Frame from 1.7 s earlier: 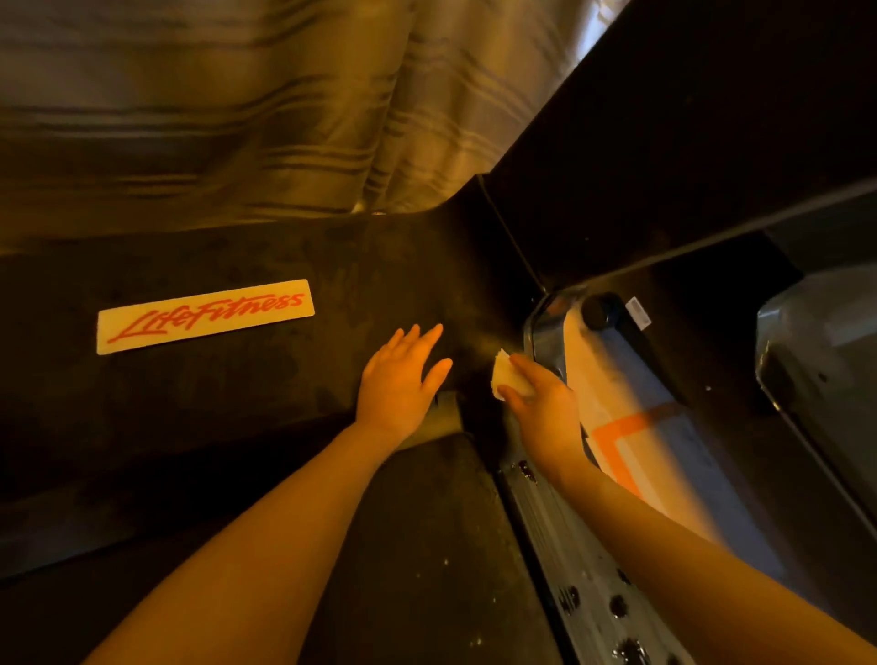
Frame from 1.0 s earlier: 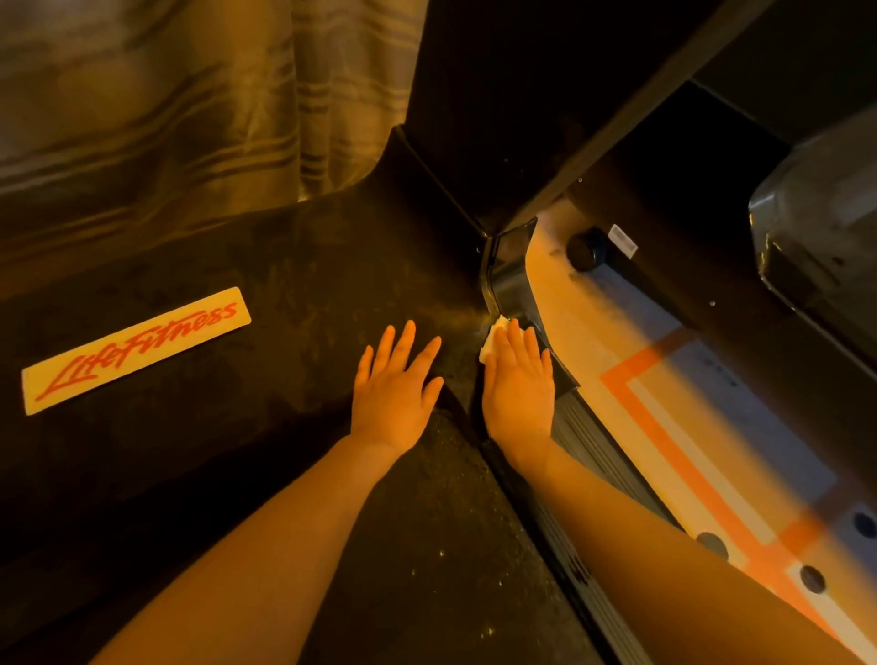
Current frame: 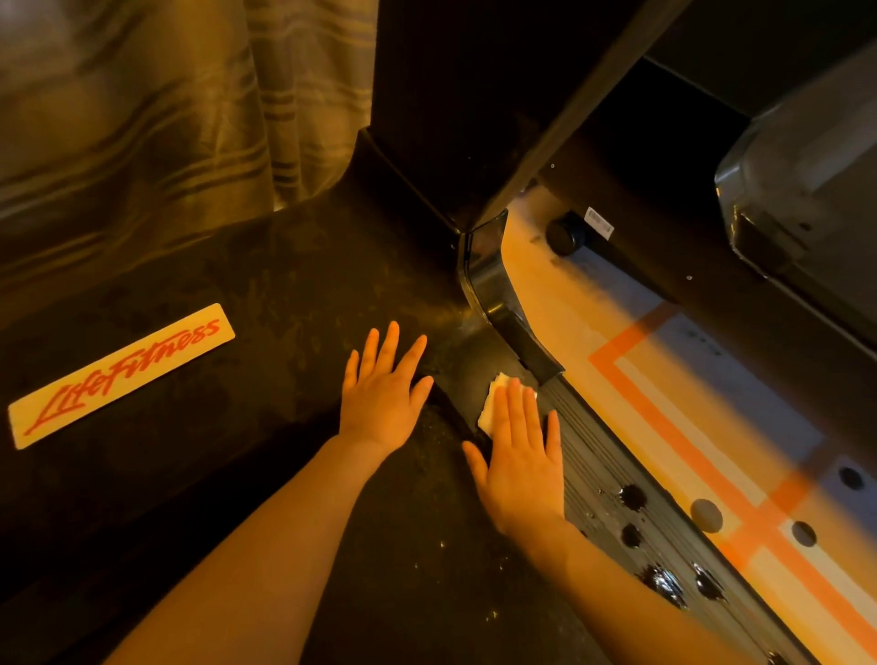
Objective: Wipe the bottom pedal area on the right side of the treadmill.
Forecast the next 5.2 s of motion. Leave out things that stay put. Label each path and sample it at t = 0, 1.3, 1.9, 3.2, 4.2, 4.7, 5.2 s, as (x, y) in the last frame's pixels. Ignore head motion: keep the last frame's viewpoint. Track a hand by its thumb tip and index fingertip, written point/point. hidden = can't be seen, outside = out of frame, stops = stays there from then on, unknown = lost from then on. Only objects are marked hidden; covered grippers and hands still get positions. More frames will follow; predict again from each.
folded white wipe: (503, 406) (526, 423) (504, 441) (553, 410) (559, 467) (571, 487) (575, 496)
left hand: (427, 372)/(419, 328) (490, 388)/(505, 342) (490, 385)/(506, 344) (489, 387)/(507, 344) (491, 389)/(507, 344) (519, 433)/(536, 390) (519, 433)/(538, 389)
right hand: (465, 438)/(504, 387) (475, 444)/(526, 396) (449, 469)/(500, 419) (539, 410)/(571, 375) (540, 473)/(573, 431) (543, 497)/(582, 461) (545, 505)/(588, 472)

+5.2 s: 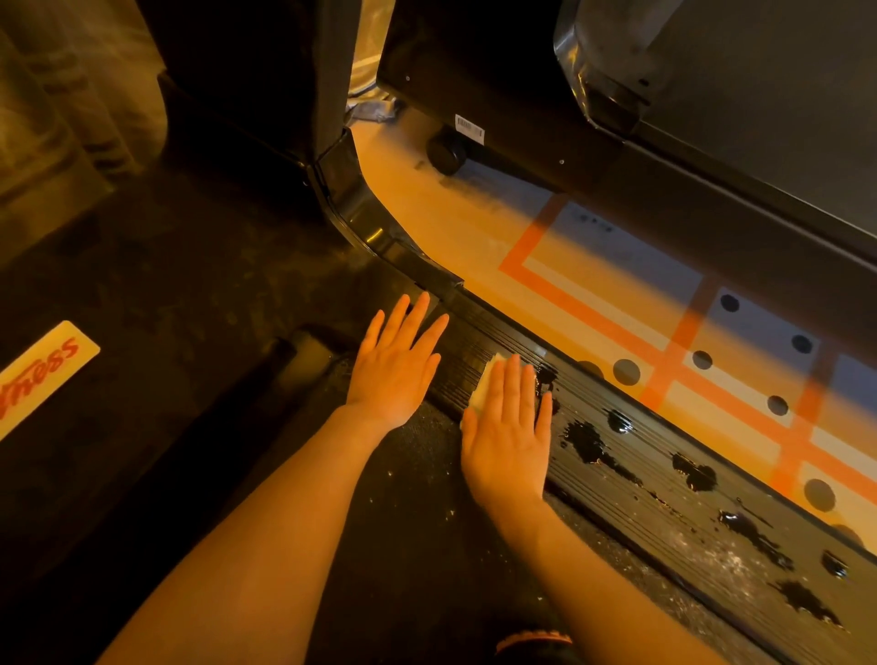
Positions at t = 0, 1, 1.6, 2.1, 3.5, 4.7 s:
folded white wipe: (496, 389) (481, 387) (561, 380) (542, 391) (553, 434) (601, 437)
left hand: (434, 352)/(440, 305) (435, 352)/(441, 304) (463, 354)/(464, 309) (473, 364)/(473, 315) stops
right hand: (471, 405)/(503, 365) (458, 407)/(482, 363) (538, 387)/(569, 346) (516, 404)/(546, 360) (525, 455)/(557, 415) (573, 446)/(608, 409)

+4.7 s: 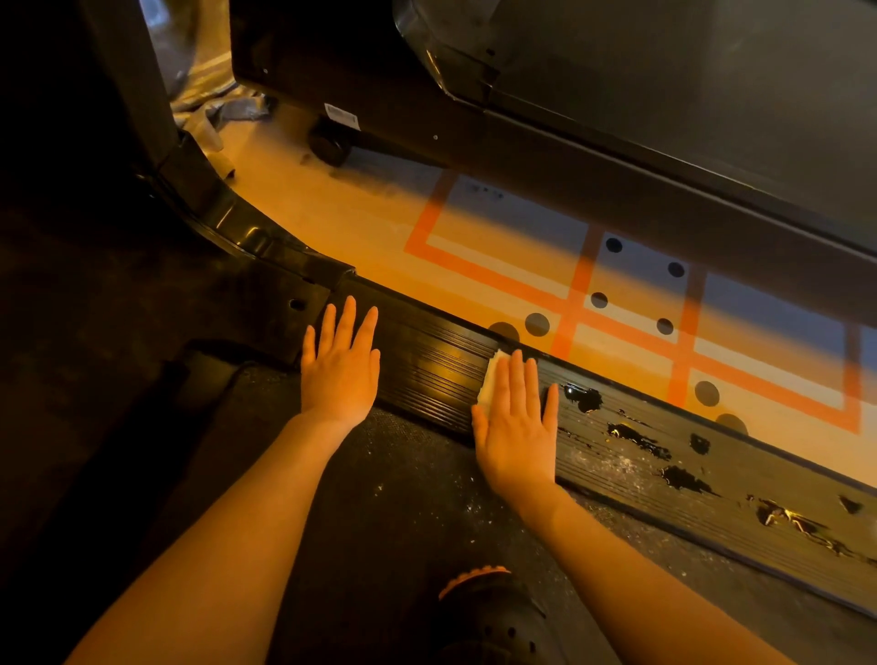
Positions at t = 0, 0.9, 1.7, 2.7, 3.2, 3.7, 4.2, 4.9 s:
folded white wipe: (502, 385) (512, 389) (488, 345) (580, 386) (509, 424) (509, 425) (577, 432) (592, 422)
left hand: (375, 347)/(369, 302) (454, 346)/(462, 305) (456, 349)/(459, 312) (457, 347)/(459, 311) (460, 347)/(460, 311) (459, 346)/(460, 310) (457, 343)/(458, 310) (533, 400)/(541, 355)
right hand: (477, 399)/(505, 359) (498, 423)/(520, 362) (468, 365)/(483, 328) (567, 390)/(584, 356) (496, 444)/(512, 397) (492, 447)/(508, 399) (557, 445)/(584, 404) (573, 431)/(601, 391)

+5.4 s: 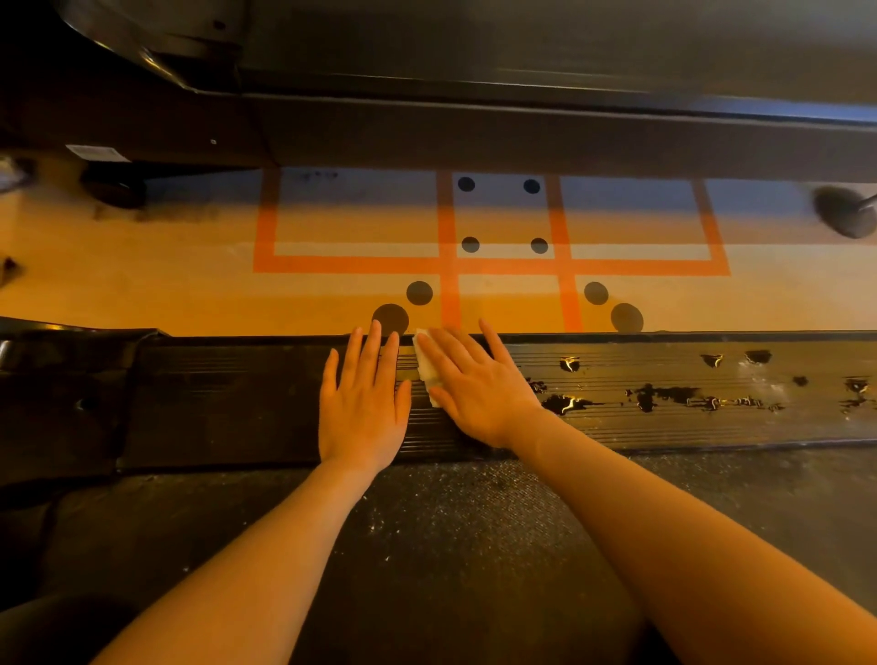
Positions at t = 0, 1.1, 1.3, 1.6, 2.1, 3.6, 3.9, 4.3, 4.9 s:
folded white wipe: (437, 366) (463, 417) (508, 417) (503, 379) (524, 398) (550, 415) (552, 398) (550, 364) (530, 402)
left hand: (404, 377)/(386, 334) (404, 378)/(385, 333) (405, 379)/(386, 333) (404, 377)/(385, 332) (421, 389)/(400, 345) (435, 386)/(417, 343) (467, 392)/(451, 350) stops
right hand: (432, 383)/(427, 333) (455, 453)/(457, 391) (499, 446)/(505, 387) (487, 401)/(498, 344) (511, 424)/(518, 369) (539, 443)/(545, 388) (539, 425)/(542, 368) (538, 384)/(532, 328) (516, 429)/(522, 373)

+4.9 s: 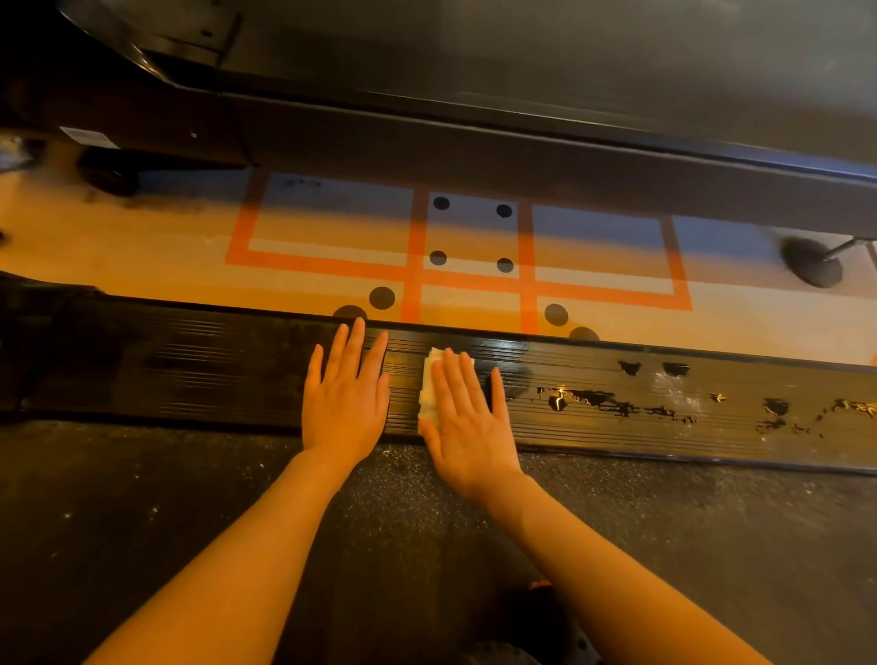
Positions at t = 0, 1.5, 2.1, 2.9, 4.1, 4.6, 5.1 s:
folded white wipe: (441, 389) (538, 362) (534, 359) (510, 363) (548, 413) (560, 402) (554, 394)
left hand: (382, 376)/(375, 335) (395, 382)/(399, 340) (402, 380)/(398, 341) (414, 380)/(400, 339) (413, 381)/(400, 337) (466, 391)/(456, 349) (477, 392)/(468, 348)
right hand: (423, 414)/(438, 361) (520, 376)/(544, 333) (514, 368)/(538, 327) (484, 364)/(499, 320) (525, 440)/(539, 389) (539, 423)/(549, 371) (534, 418)/(547, 371)

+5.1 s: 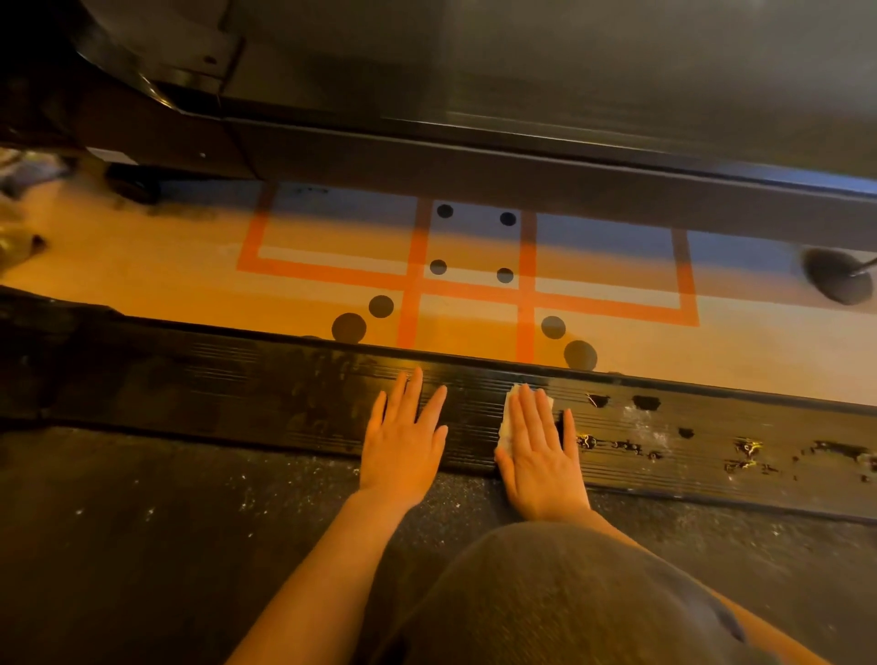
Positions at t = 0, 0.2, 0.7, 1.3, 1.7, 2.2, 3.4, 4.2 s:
folded white wipe: (522, 421) (523, 420) (521, 426) (518, 430) (522, 428) (528, 427) (541, 445) (553, 421)
left hand: (443, 419)/(438, 375) (453, 417)/(448, 373) (476, 408)/(472, 361) (475, 418)/(465, 371) (496, 427)/(493, 388) (483, 425)/(472, 393) (480, 415)/(459, 378) (479, 415)/(460, 374)
right hand: (500, 444)/(517, 398) (500, 442)/(516, 398) (497, 442)/(531, 395) (549, 467)/(579, 418) (515, 458)/(521, 406) (546, 462)/(537, 417) (534, 465)/(534, 415) (535, 438)/(539, 388)

